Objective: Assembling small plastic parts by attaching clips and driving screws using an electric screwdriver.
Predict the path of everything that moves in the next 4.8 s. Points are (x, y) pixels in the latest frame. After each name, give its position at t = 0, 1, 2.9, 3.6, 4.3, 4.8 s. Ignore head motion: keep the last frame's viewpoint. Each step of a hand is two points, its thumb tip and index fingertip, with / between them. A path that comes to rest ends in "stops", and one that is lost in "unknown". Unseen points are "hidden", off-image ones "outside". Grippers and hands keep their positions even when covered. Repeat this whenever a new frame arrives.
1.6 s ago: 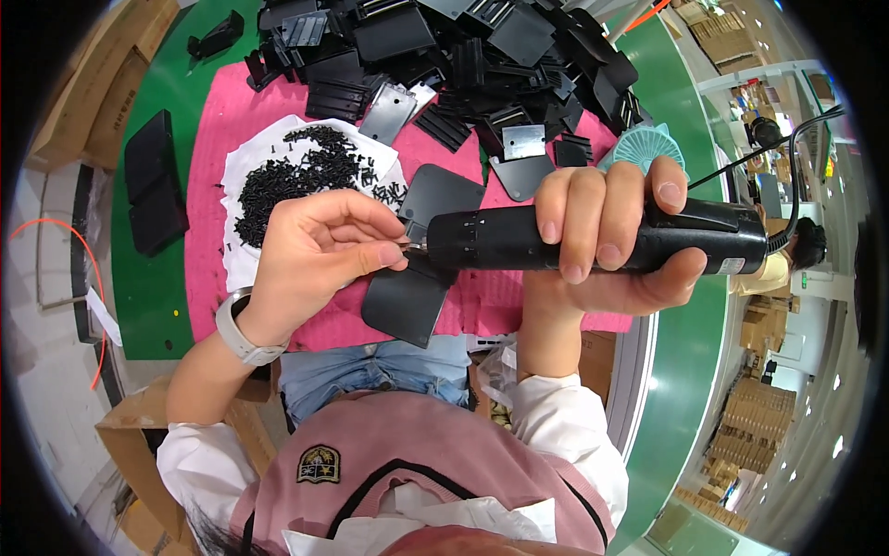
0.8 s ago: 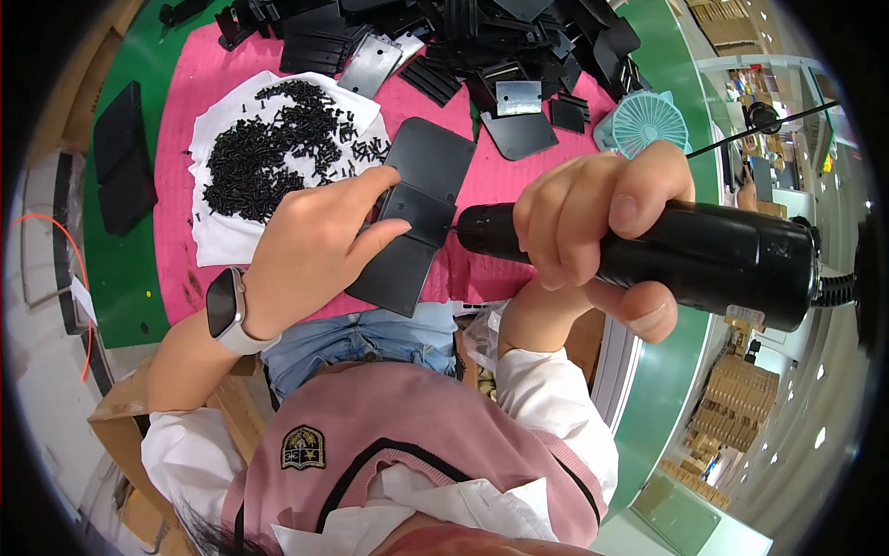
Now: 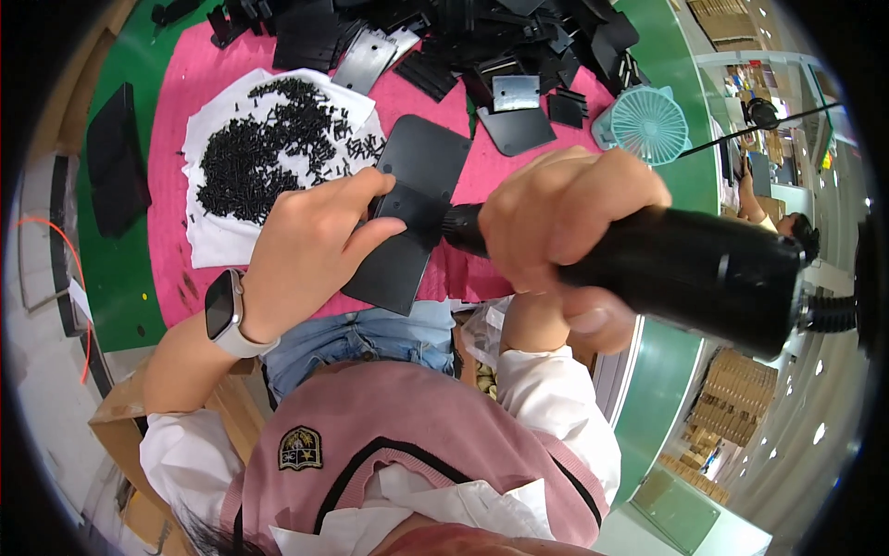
black electric screwdriver: (639, 261) (562, 169) (593, 178) stops
black hinged plastic part: (410, 213) (408, 240) (163, 471) hidden hidden hidden
black hinged plastic part: hidden hidden outside outside (242, 98) (232, 96)
left hand: (395, 227)/(383, 189) (350, 219)/(343, 215) (167, 506)/(175, 509) (55, 342)/(49, 334) (213, 83)/(248, 64) (205, 87)/(227, 64)
right hand: (555, 345)/(562, 239) (566, 135)/(602, 125) (372, 276)/(374, 269) outside (382, 96)/(384, 86) (348, 62)/(386, 48)

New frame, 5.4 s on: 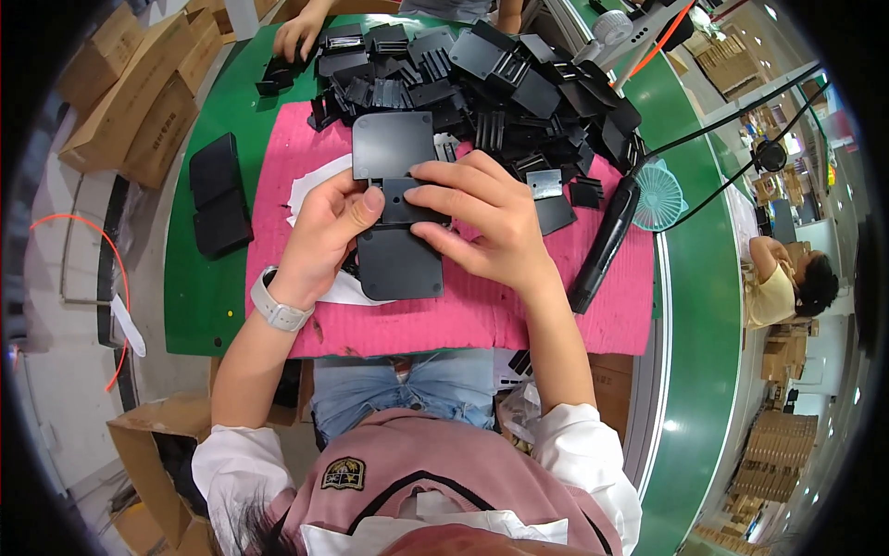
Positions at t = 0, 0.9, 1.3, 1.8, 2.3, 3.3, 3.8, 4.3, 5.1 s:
black electric screwdriver: (606, 243) (606, 243) (598, 240) (660, 250) (623, 255) (588, 257) (609, 243) (605, 228) (615, 219)
black hinged plastic part: (397, 208) (487, 274) stops
small black clip plate: (407, 202) (490, 268) stops
small black screws: hidden (365, 211) (374, 193) (443, 235) (450, 256) (462, 275) (487, 253) hidden hidden
left hand: (375, 185)/(392, 170) (366, 213)/(361, 203) (375, 195)/(368, 192) (427, 235)/(440, 215) (444, 260)/(445, 242) (451, 279)/(452, 265) (454, 267)/(457, 244) (475, 272)/(463, 257) (460, 266)/(461, 250)
right hand: (429, 226)/(425, 192) (535, 271)/(545, 247) (586, 215)/(621, 213) (700, 293)/(686, 175) (697, 307)/(692, 205) (667, 291)/(644, 208) (663, 278)/(631, 191) (590, 229)/(565, 161) (619, 237)/(584, 188)

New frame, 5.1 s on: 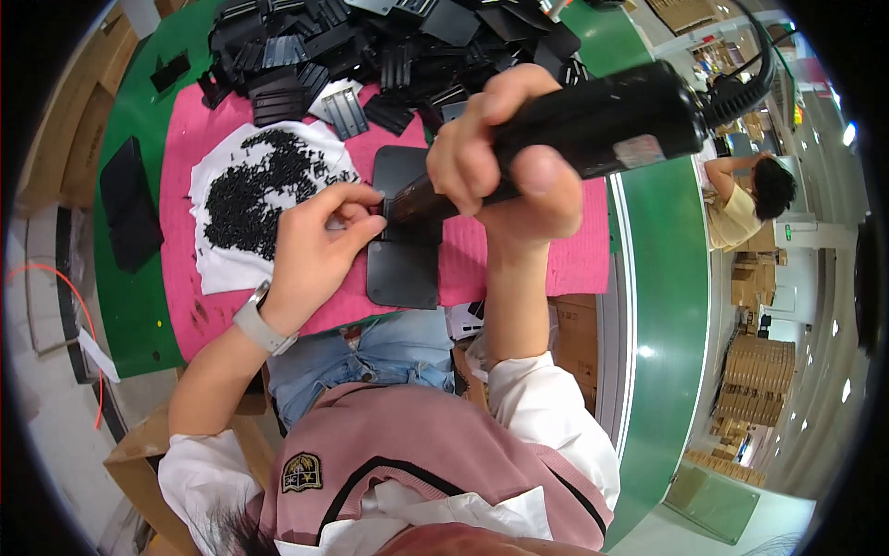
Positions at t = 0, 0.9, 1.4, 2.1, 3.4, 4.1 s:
black electric screwdriver: (542, 142) (581, 201) (582, 216) (593, 184) (638, 179) (547, 166)
small black clip plate: (403, 225) (403, 225) (403, 225) (414, 225) (410, 220) (424, 217)
small black screws: hidden (353, 213) (381, 262) hidden hidden hidden
left hand: (376, 222)/(375, 204) (349, 209)/(347, 214) (381, 261)/(375, 251) (383, 247)/(389, 196) (384, 238)/(388, 196) (417, 234)/(414, 173)
right hand: (545, 164)/(490, 105) (654, 222)/(612, 146) (668, 238)/(624, 161) (581, 198)/(546, 142) (504, 202)/(483, 130) (504, 159)/(554, 111)

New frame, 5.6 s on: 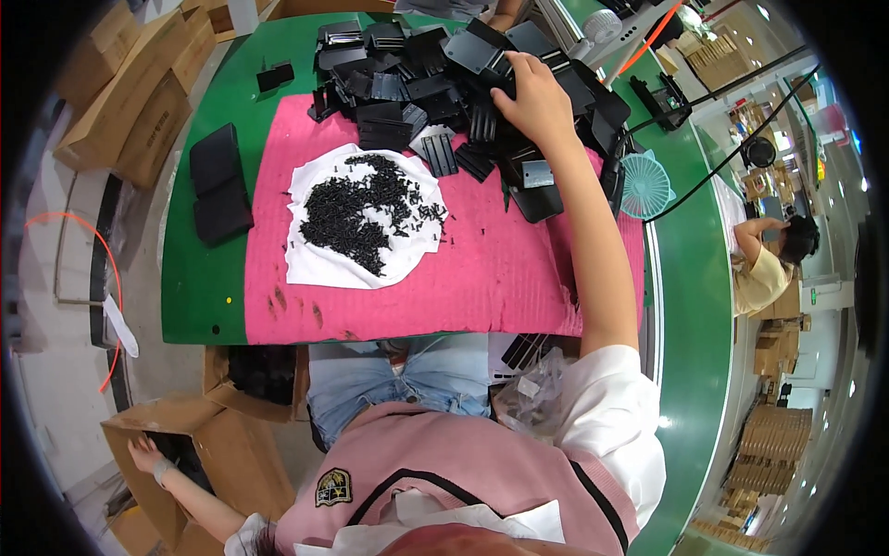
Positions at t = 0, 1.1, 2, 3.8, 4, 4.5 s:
black electric screwdriver: (611, 192) (611, 192) (611, 192) (602, 212) stops
black hinged plastic part: (500, 64) (373, 142) (411, 195) (483, 255) stops
small black clip plate: (439, 154) (433, 141) (420, 194) hidden hidden hidden
left hand: (124, 443)/(128, 442) (347, 125)/(356, 112) (393, 157)/(409, 162) (444, 228)/(452, 233) (444, 230)/(451, 232) (442, 240)/(446, 236)
right hand: (496, 87)/(509, 54) (428, 155)/(447, 127) (433, 231)/(444, 202) (701, 238)/(664, 148) (699, 241)/(663, 157) (685, 241)/(645, 167)

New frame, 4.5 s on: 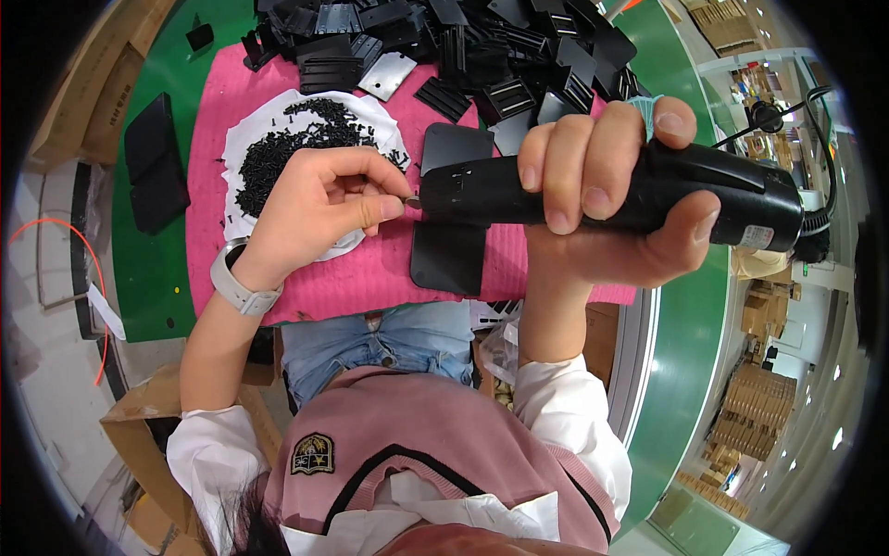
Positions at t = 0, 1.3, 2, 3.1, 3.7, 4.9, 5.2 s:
black electric screwdriver: (608, 192) (587, 146) (633, 198) (609, 201) (649, 193) (648, 186) (558, 165)
small black screws: (407, 202) hidden (426, 185) (396, 187) (499, 208) hidden hidden
left hand: (397, 202)/(403, 195) (434, 194)/(416, 192) (387, 149)/(403, 132) (386, 152)/(392, 195) (433, 237)/(442, 185) (432, 243)/(441, 199) (422, 237)/(431, 196)
right hand: (727, 248)/(692, 133) (491, 170)/(506, 112) (729, 232)/(706, 126) (701, 250)/(680, 149) (693, 197)/(661, 134) (603, 173)/(610, 120) (535, 158)/(564, 110)

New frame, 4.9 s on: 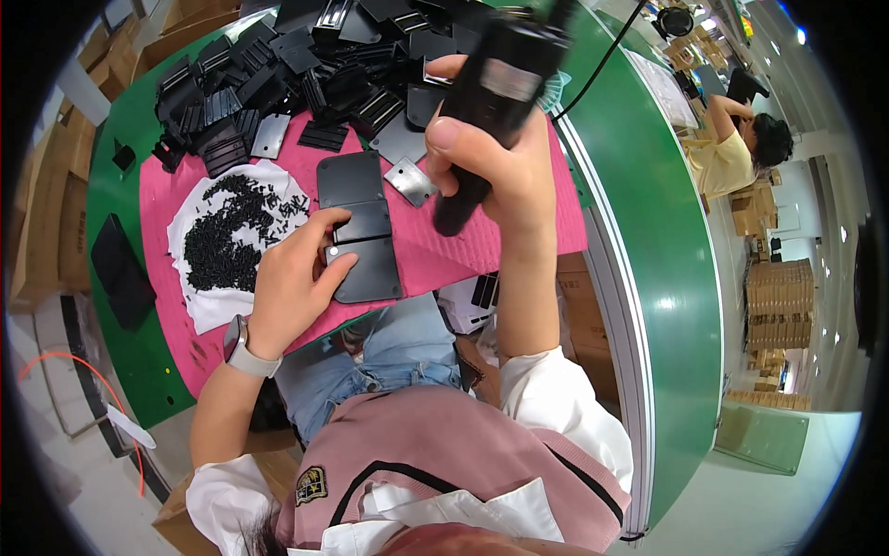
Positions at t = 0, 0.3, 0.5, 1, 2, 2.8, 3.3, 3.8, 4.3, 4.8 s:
black electric screwdriver: (486, 122) (434, 147) (439, 141) (450, 134) stops
black hinged plastic part: (358, 227) (358, 225) (352, 224) (321, 259) outside hidden hidden hidden hidden hidden
black hinged plastic part: hidden hidden hidden hidden hidden (350, 16) (230, 71) (292, 235) (252, 235) (252, 235)
small black clip plate: (361, 221) (362, 221) (357, 218) (329, 258) hidden hidden hidden hidden hidden hidden
left hand: (350, 262)/(343, 221) (342, 260)/(335, 222) (336, 252)/(329, 225) (306, 276)/(299, 258) outside/(164, 543) (96, 436)/(92, 423) (173, 192)/(195, 161) (300, 234)/(297, 212) (226, 202)/(221, 175) (98, 311)/(90, 288)
right hand: (421, 135)/(429, 86) (406, 151)/(422, 97) (413, 138)/(449, 85) (365, 265)/(334, 210) (329, 270)/(324, 254) (361, 39)/(381, 3) (292, 100)/(304, 39) (243, 250)/(287, 33) (231, 219)/(212, 179) (299, 269)/(288, 267)

